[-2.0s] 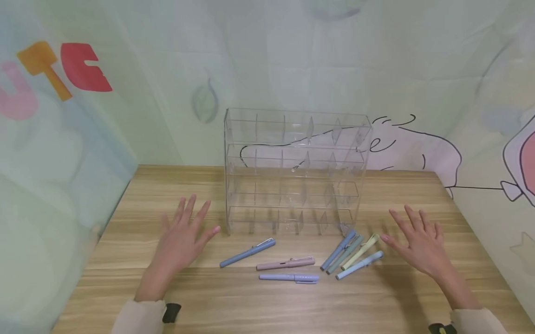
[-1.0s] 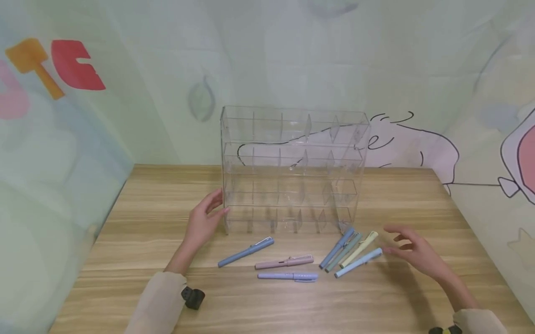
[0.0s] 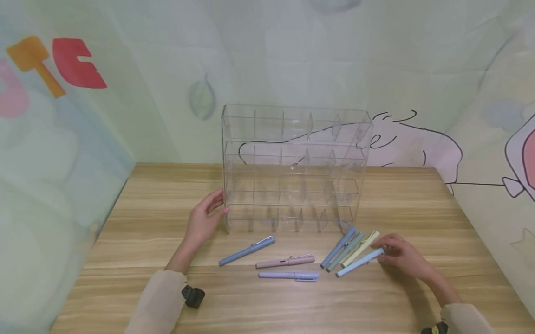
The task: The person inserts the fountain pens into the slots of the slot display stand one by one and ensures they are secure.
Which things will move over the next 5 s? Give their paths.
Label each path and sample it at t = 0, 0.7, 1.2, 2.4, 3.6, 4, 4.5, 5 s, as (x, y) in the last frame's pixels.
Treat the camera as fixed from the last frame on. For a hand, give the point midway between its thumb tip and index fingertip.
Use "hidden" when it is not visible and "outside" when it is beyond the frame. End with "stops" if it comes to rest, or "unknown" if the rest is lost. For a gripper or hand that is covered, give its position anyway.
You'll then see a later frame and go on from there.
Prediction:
light blue fountain pen: (360, 263) (361, 262) (362, 265) (359, 248) (275, 213) (263, 212) (254, 214) (251, 216)
right hand: (363, 251) (363, 253) (365, 256) (368, 242) (284, 213) (269, 213) (258, 214) (252, 217)

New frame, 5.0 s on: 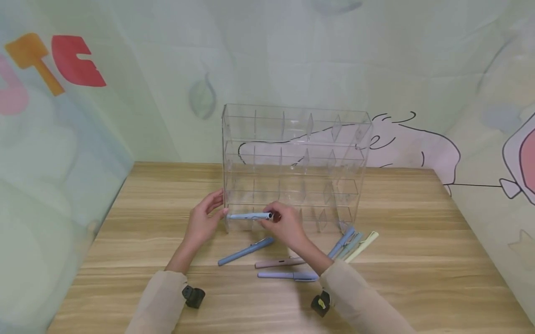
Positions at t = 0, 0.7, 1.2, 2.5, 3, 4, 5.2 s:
pale yellow fountain pen: (360, 249) (360, 249) (360, 249) (360, 249) (360, 249) (361, 249) (365, 259)
right hand: (252, 217) (256, 216) (255, 214) (317, 226) (363, 232) (358, 239) (366, 255)

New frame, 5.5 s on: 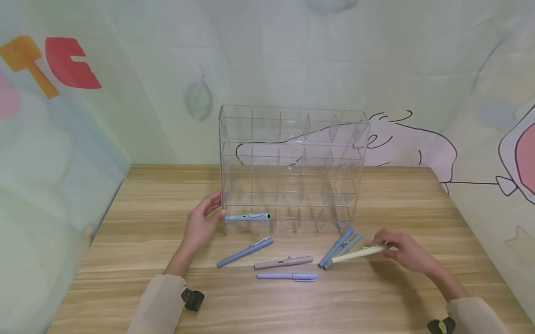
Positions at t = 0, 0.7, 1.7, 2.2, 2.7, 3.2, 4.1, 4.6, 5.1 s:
pale yellow fountain pen: (359, 253) (326, 225) (291, 218) (284, 218) (280, 217) stops
right hand: (364, 249) (335, 227) (295, 219) (287, 219) (280, 217) (275, 216) (284, 214) stops

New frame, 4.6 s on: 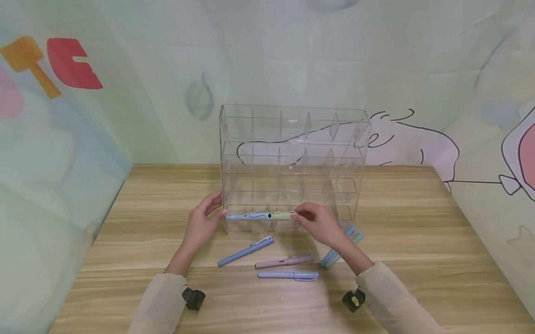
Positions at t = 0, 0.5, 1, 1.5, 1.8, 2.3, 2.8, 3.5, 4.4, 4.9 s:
gray-green fountain pen: (336, 258) (336, 258) (336, 258) (336, 258) (336, 258) (342, 250) (342, 250) (349, 258) (349, 258) (351, 254)
right hand: (282, 215) (283, 215) (316, 227) (345, 240) (346, 243) (343, 242) (346, 243) (350, 247) (353, 254) (362, 252)

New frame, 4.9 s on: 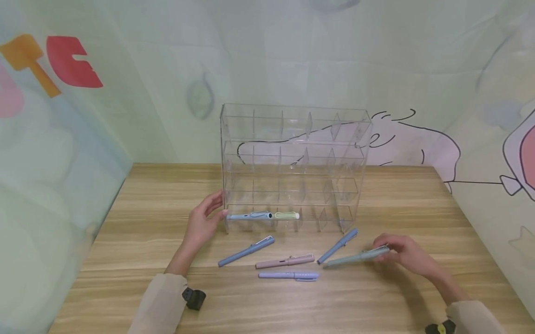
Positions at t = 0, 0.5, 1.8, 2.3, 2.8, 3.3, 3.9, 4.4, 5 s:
gray-green fountain pen: (357, 257) (350, 235) (308, 216) stops
right hand: (362, 252) (356, 235) (302, 216) (300, 216) (308, 214) (306, 216) (312, 215) (336, 225) (343, 237)

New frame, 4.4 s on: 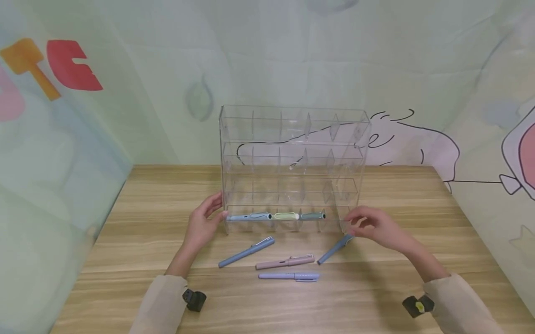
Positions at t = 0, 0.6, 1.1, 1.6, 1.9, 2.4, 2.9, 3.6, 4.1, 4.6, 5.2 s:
steel blue fountain pen: (337, 247) (337, 247) (337, 247) (338, 247) (337, 246) (344, 252) (353, 250) (360, 232) (354, 219) (341, 214) (333, 215)
right hand: (336, 225) (343, 237) (340, 237) (337, 238) (338, 238) (344, 244) (354, 246) (363, 231) (357, 219) (341, 215) (328, 216)

